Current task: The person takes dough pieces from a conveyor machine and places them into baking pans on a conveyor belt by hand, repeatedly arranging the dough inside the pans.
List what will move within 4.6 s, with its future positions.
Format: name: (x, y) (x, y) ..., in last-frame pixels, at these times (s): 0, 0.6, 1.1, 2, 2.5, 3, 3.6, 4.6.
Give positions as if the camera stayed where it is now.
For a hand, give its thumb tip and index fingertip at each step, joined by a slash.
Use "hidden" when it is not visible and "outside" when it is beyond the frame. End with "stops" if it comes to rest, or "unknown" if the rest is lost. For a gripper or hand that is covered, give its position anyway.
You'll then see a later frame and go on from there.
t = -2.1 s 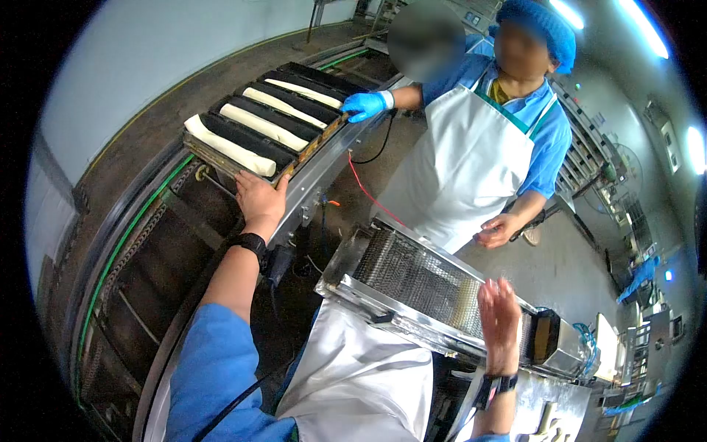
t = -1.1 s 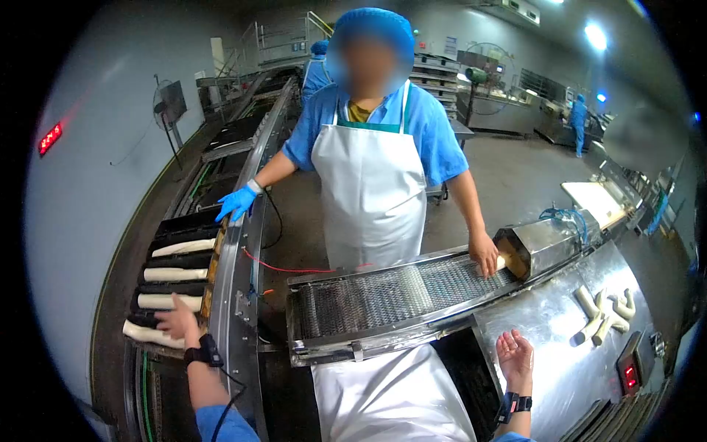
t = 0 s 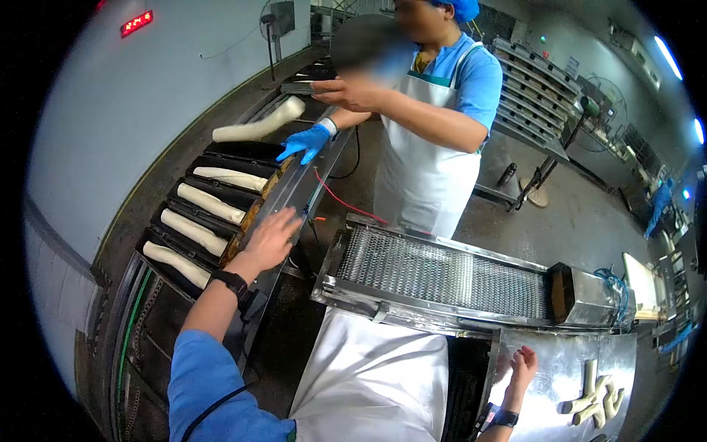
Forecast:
long dough log: hidden hidden (530, 287) (530, 287) (512, 285) (514, 290) (540, 362) (554, 372)
left hand: (284, 239)/(289, 216) (285, 244)/(287, 225) (279, 241)/(282, 225) (274, 244)/(275, 225) (183, 284)/(165, 285) (258, 249)/(265, 228) (268, 244)/(274, 227) (268, 246)/(273, 230)
right hand: (518, 353)/(524, 346) (509, 326)/(536, 326) (505, 325)/(534, 327) (516, 324)/(537, 327) (488, 289)/(493, 271) (474, 297)/(485, 280) (520, 385)/(537, 372) (509, 322)/(518, 304)

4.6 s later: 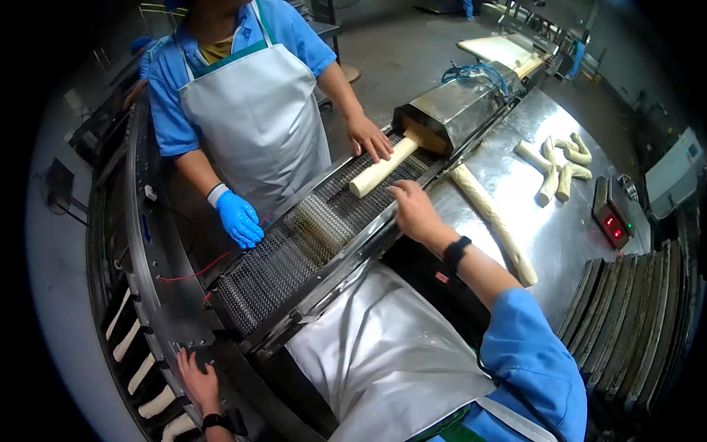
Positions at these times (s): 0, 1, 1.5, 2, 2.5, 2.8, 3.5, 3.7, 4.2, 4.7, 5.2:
long dough log: (495, 223) (495, 223) (495, 223) (495, 223) (495, 223) (495, 223) (495, 223) (495, 223) (495, 223) (495, 223) (485, 203)
long dough log: (384, 166) (449, 207) (459, 207) (462, 206) (480, 203) (484, 211) (484, 211) (484, 211) (484, 211) (488, 210) (483, 207)
right hand: (403, 209)/(391, 189) (489, 238)/(492, 228) (467, 224)/(469, 206) (454, 208)/(481, 187) (465, 194)/(477, 171) (423, 206)/(441, 181) unknown

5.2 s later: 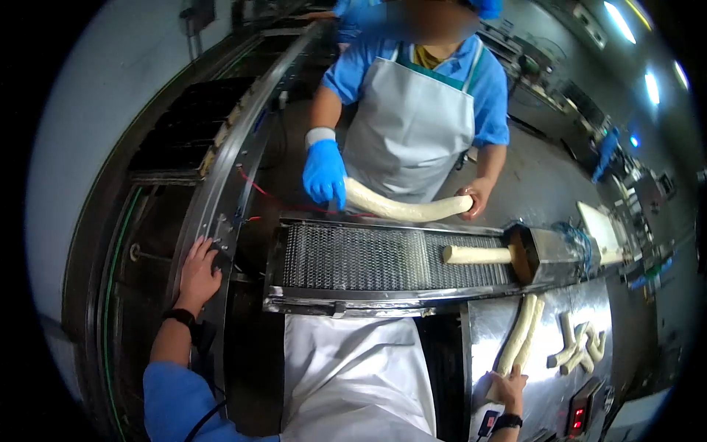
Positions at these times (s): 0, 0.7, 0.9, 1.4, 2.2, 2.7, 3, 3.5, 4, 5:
long dough log: (529, 335) (524, 345) (520, 349) (312, 173) (128, 263) stops
long dough log: (516, 337) (514, 346) (510, 347) (191, 319) (120, 299) (115, 303) (116, 293) (113, 296) (110, 317) (118, 364)
long dough log: hidden hidden hidden (460, 306) (460, 306) (473, 268) (470, 266) (367, 190) (125, 237) (112, 282)
left hand: (213, 271)/(211, 253) (214, 269)/(215, 253) (215, 268)/(216, 253) (166, 243)/(180, 233) (139, 272)/(129, 287) (162, 272)/(135, 289) (167, 261)/(137, 278) (169, 266)/(133, 280) (156, 293)/(122, 303) (138, 265)/(138, 274)
right hand: (493, 376)/(511, 367) (494, 387)/(509, 387) (502, 371)/(501, 370) (372, 138)/(333, 157) (426, 288)/(421, 280) (458, 265)/(453, 247) (443, 269)/(438, 253) (407, 118)/(401, 113) (400, 307)/(382, 245) (480, 332)/(475, 315)

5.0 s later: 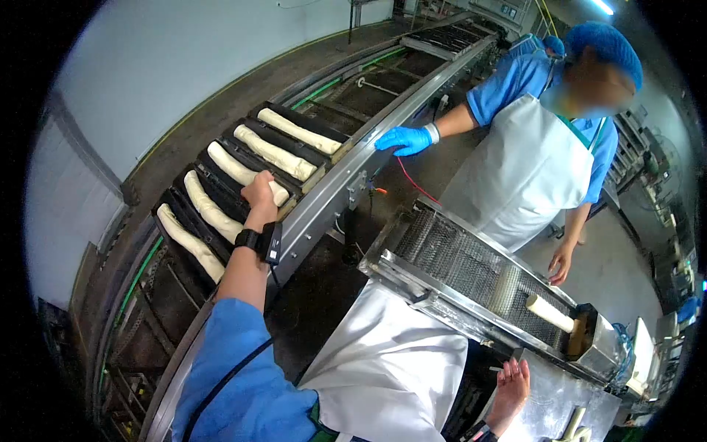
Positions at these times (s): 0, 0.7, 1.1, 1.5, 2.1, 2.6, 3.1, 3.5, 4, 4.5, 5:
long dough log: (245, 173) (265, 255) (265, 255) hidden hidden hidden hidden hidden hidden hidden hidden
long dough log: hidden hidden (586, 311) (586, 311) (586, 311) (564, 304) (552, 303) (539, 302) (541, 340) (523, 422) (523, 422)
left hand: (269, 174)/(260, 182) (334, 222)/(346, 202) (342, 215)/(351, 196) (338, 214)/(346, 197) (338, 211)/(345, 196) (342, 214)/(348, 198) (335, 212)/(343, 197) (339, 212)/(346, 197) (339, 212)/(345, 197) (319, 222)/(329, 204) (331, 271)/(333, 242)
right hand: (523, 374)/(525, 360) (514, 367)/(519, 357) (518, 351)/(543, 356) (521, 347)/(545, 357) (529, 333)/(552, 336) (532, 323)/(550, 306) (514, 298)/(521, 287) (489, 286)/(492, 282) (552, 369)/(563, 368) (541, 436)/(554, 437) (568, 439)/(572, 433)

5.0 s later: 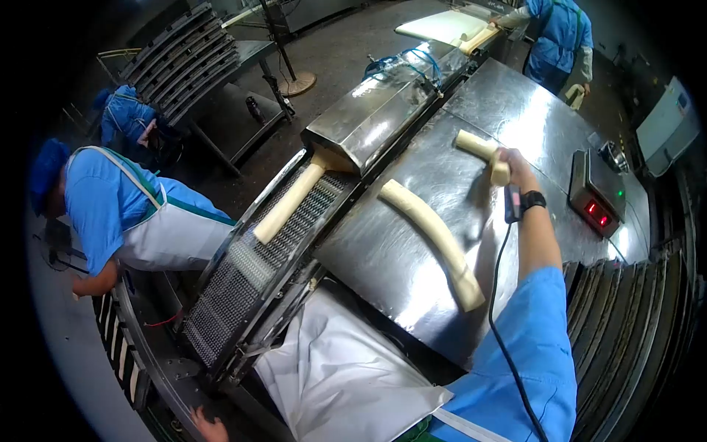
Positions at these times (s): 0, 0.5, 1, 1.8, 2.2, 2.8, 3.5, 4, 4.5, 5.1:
long dough log: (440, 238) (440, 238) (487, 199) (524, 167) (502, 145) (456, 213) (199, 363) (147, 424) (145, 417) (145, 417)
short bent dough piece: (490, 154) (559, 137) (547, 146) stops
long dough log: (288, 203) (288, 203) (288, 203) (227, 266) (245, 282) (168, 408) outside outside (154, 438) (147, 435)
left hand: (217, 422)/(201, 414) (214, 329)/(205, 308) (236, 320)/(227, 297) (246, 288)/(239, 275) (234, 339)/(216, 326) (194, 373)/(208, 364) (162, 411)/(176, 417) (168, 398)/(170, 415) (170, 386)/(166, 398) (166, 381)/(165, 382)
right hand: (500, 158)/(494, 150) (503, 142)/(510, 119) (488, 183)/(488, 161) (502, 183)/(506, 169) (494, 156)/(496, 142) (434, 231)/(427, 209) (202, 331)/(189, 294) (139, 394)/(128, 378) (261, 305)/(257, 296) (314, 257)/(318, 212)

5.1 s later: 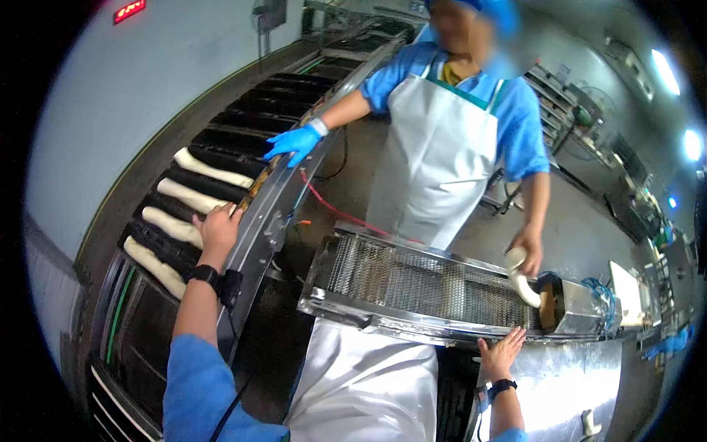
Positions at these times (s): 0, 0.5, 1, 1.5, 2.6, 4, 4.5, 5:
long dough log: hidden hidden (538, 301) (538, 301) (510, 299) (148, 237) (151, 227) (158, 209)
left hand: (238, 211)/(230, 205) (240, 214)/(235, 213) (240, 210)/(235, 210) (220, 231)/(216, 233) (163, 241)/(158, 257) (163, 223)/(167, 232) (185, 208)/(171, 230) (204, 206)/(190, 234)

